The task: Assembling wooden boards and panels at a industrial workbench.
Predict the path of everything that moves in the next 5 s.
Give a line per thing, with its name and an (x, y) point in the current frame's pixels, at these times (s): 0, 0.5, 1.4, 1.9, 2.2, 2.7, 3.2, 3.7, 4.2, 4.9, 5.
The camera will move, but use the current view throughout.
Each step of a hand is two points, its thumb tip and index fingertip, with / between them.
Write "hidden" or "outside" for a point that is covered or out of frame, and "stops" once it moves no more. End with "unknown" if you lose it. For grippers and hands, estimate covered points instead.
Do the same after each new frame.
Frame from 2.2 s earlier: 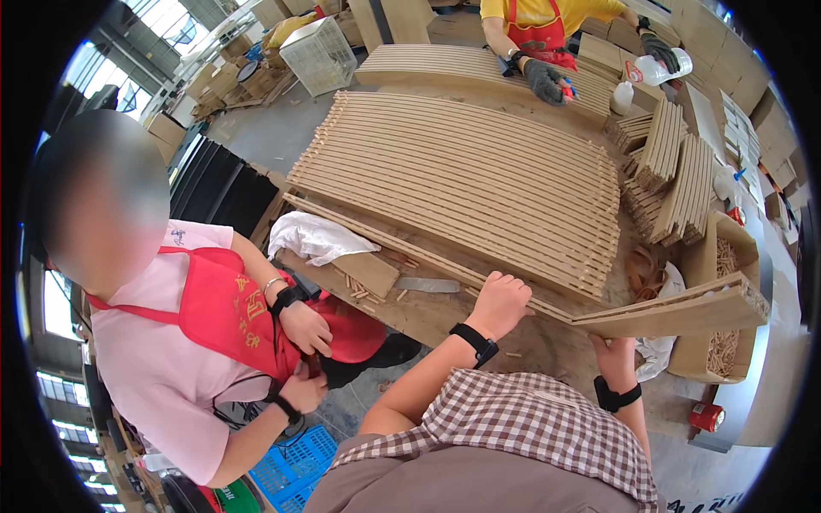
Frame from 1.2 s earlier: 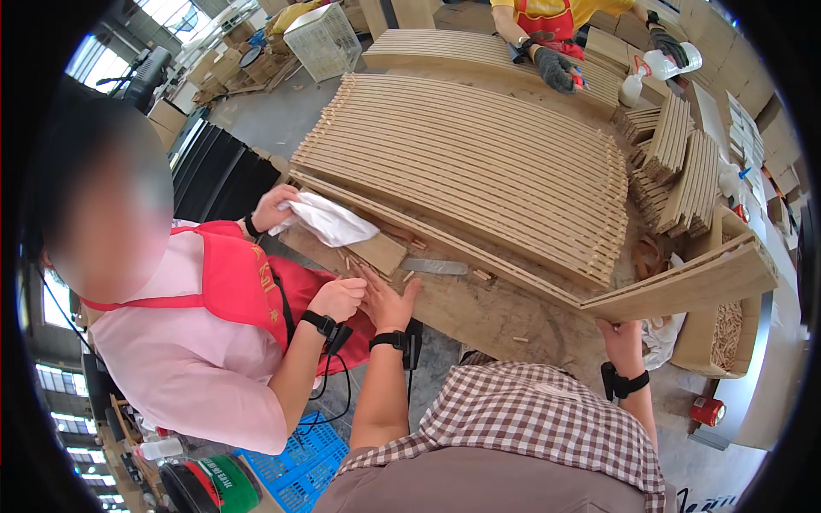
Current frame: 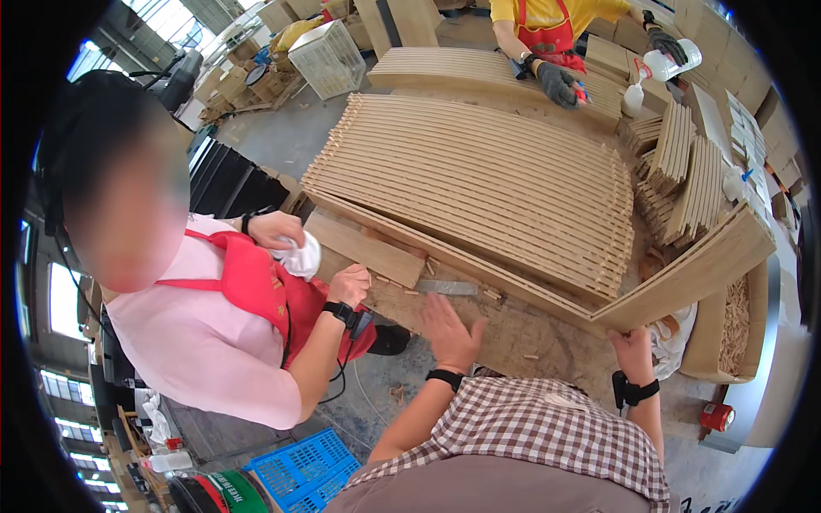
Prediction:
short wooden side board: (695, 274) (704, 288) (689, 257) (698, 284) (698, 285) (697, 278) (690, 268) (672, 254) (680, 264) (696, 289) (699, 288)
handful of wooden dowels: (439, 301) (484, 299) (500, 310) (500, 307) (502, 304) (518, 321) (555, 337) (592, 348) (598, 355) hidden hidden
left hand: (480, 317)/(435, 296) (477, 283)/(439, 260) (485, 321)/(483, 300) (457, 295)/(460, 281) (510, 312)/(489, 289) (527, 342)/(522, 310) (554, 361)/(561, 331) (578, 321)/(586, 290) (642, 321)/(643, 301) (649, 324)/(644, 300) (652, 324)/(645, 301)
right hand: (612, 334)/(613, 322) (612, 336)/(613, 326) (609, 336)/(610, 326) (609, 330)/(611, 320) (608, 333)/(610, 321) (608, 332)/(609, 320) (607, 331)/(609, 317) (605, 332)/(607, 315) (587, 374)/(604, 352) (552, 351)/(568, 326) (553, 351)/(568, 325)

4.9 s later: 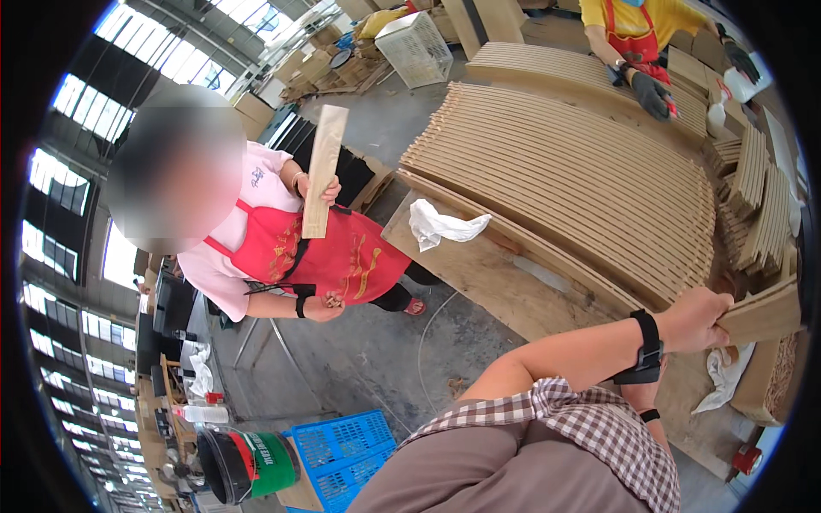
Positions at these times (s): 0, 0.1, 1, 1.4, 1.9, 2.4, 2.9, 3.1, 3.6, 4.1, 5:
short wooden side board: (763, 315) (766, 315) (776, 312) (745, 274) (731, 240) (714, 240) (714, 240) (713, 241) (722, 235) (724, 242) (753, 283)
handful of wooden dowels: hidden hidden hidden (676, 378) (694, 389) (680, 394) (680, 395) (681, 397) (688, 398) hidden hidden
pair of wooden dowels: hidden hidden hidden hidden hidden hidden hidden hidden hidden (711, 413) (706, 396)
left hand: (720, 344)/(720, 319) (723, 345)/(721, 321) (725, 344)/(724, 320) (712, 327)/(714, 312) (716, 317)/(710, 303) (710, 311)/(707, 300) (709, 307)/(705, 294) (708, 307)/(704, 294) (714, 304)/(708, 293) (714, 312)/(708, 299) (716, 330)/(720, 313)
right hand: (624, 363)/(643, 339) (624, 363)/(643, 339) (656, 383)/(661, 364) (660, 377)/(664, 371) (676, 395)/(693, 377) (657, 390)/(666, 391) (658, 388)/(665, 390) (659, 390)/(665, 391) (672, 388)/(676, 391) unknown

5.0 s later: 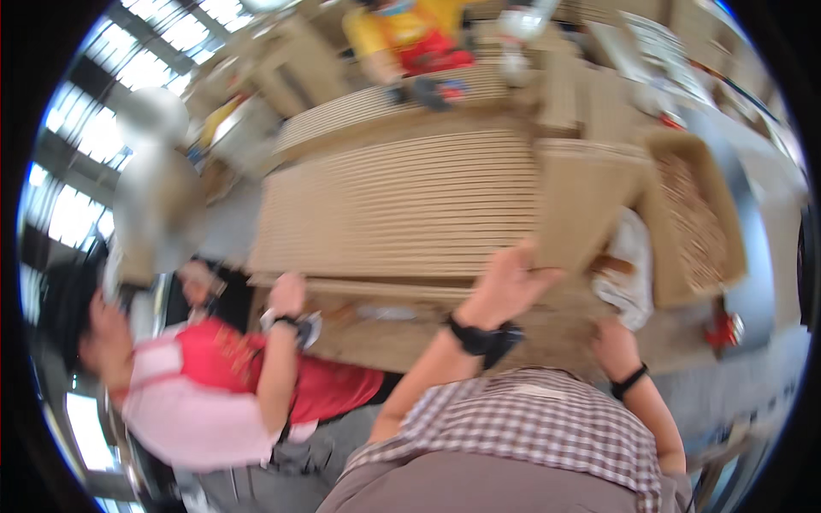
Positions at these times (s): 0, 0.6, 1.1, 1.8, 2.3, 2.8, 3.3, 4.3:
short wooden side board: (580, 205) (573, 197) (552, 202) (516, 190) (531, 204) (559, 230) (484, 250) (481, 244)
large black panel: (734, 192) (734, 192) (734, 192) (734, 192) (734, 192) (734, 192) (734, 192) (745, 230)
pair of wooden dowels: (602, 327) (594, 319) (587, 314) (707, 272) hidden hidden hidden hidden
left hand: (558, 274)/(557, 256) (557, 273)/(557, 254) (555, 276)/(549, 259) (549, 281)/(538, 272) (548, 276)/(543, 265) (548, 285)/(548, 268) (518, 281)/(511, 272) (510, 275)/(507, 263)
right hand: (600, 337)/(598, 332) (599, 327)/(595, 317) (581, 326)/(580, 321) (699, 273)/(701, 261) (576, 361)/(575, 358) (598, 315)/(599, 307) (700, 298)/(698, 308) (742, 341)/(734, 343)

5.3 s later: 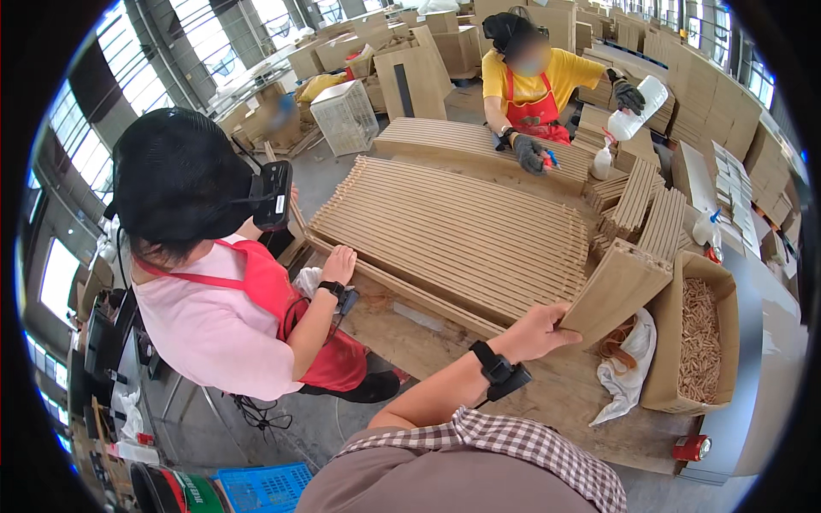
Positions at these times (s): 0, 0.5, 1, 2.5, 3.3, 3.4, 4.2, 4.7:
short wooden side board: (613, 295) (624, 304) (619, 302) (607, 303) (613, 300) (613, 301) (611, 300) (600, 314)
large black panel: hidden hidden (761, 327) (419, 63) (446, 71) (447, 72) (446, 84) (455, 119)
left hand: (577, 339)/(580, 320) (582, 343)/(575, 328) (580, 342)/(581, 325) (358, 161)/(366, 139) (384, 182)/(395, 156) (384, 185)/(397, 157) (392, 215)/(404, 184) (411, 224)/(420, 187)

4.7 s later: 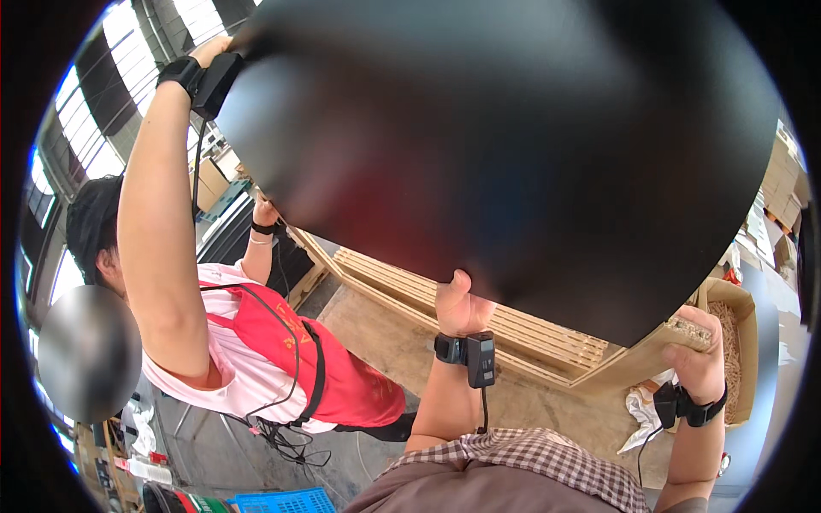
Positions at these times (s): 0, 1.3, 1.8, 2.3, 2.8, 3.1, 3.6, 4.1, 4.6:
short wooden side board: (641, 359) (646, 355) (653, 365) (648, 358) (652, 360) (651, 357) (658, 351) (651, 354) (658, 356)
large black panel: (494, 154) (505, 179) (487, 158) (483, 164) (496, 176) (513, 207) (499, 258) (612, 283) (655, 301)
left hand: (458, 274)/(463, 232) (432, 284)/(449, 251) (429, 290)/(444, 254) (503, 317)/(524, 285) (565, 344)/(578, 319) (558, 362)/(559, 344) (551, 371)/(555, 358) (580, 278)/(536, 214) (659, 214)/(622, 216)
right hand: (664, 357)/(669, 314) (660, 361)/(656, 315) (650, 375)/(648, 331) (645, 371)/(642, 328) (648, 375)/(646, 333) (651, 369)/(647, 326) (657, 366)/(654, 322) (650, 360)/(642, 319) (655, 359)/(651, 318)

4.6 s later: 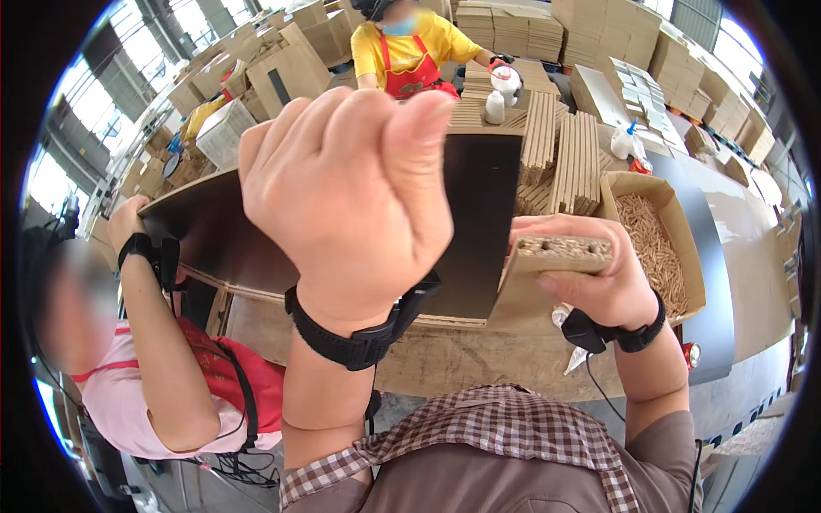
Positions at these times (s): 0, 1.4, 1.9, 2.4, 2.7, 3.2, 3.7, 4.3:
short wooden side board: (539, 280) (565, 261) (561, 274) (567, 277) (583, 289) (581, 290) (584, 287) (579, 280)
large black panel: (455, 218) (305, 244) (255, 258) (258, 260) (270, 265) (268, 266) (277, 259) (412, 258)
left hand: (414, 93)/(384, 121) (511, 180)/(460, 204) (471, 237)/(394, 211) (486, 243)/(415, 223) (501, 258)/(434, 234) (496, 260)/(429, 233) (490, 256)/(427, 222) (480, 261)/(402, 228)
right hand: (536, 283)/(513, 235) (570, 276)/(556, 225) (564, 274)/(564, 244) (583, 279)/(581, 240) (603, 294)/(599, 249) (604, 295)/(601, 254) (590, 297)/(591, 260) (565, 305)/(567, 253)

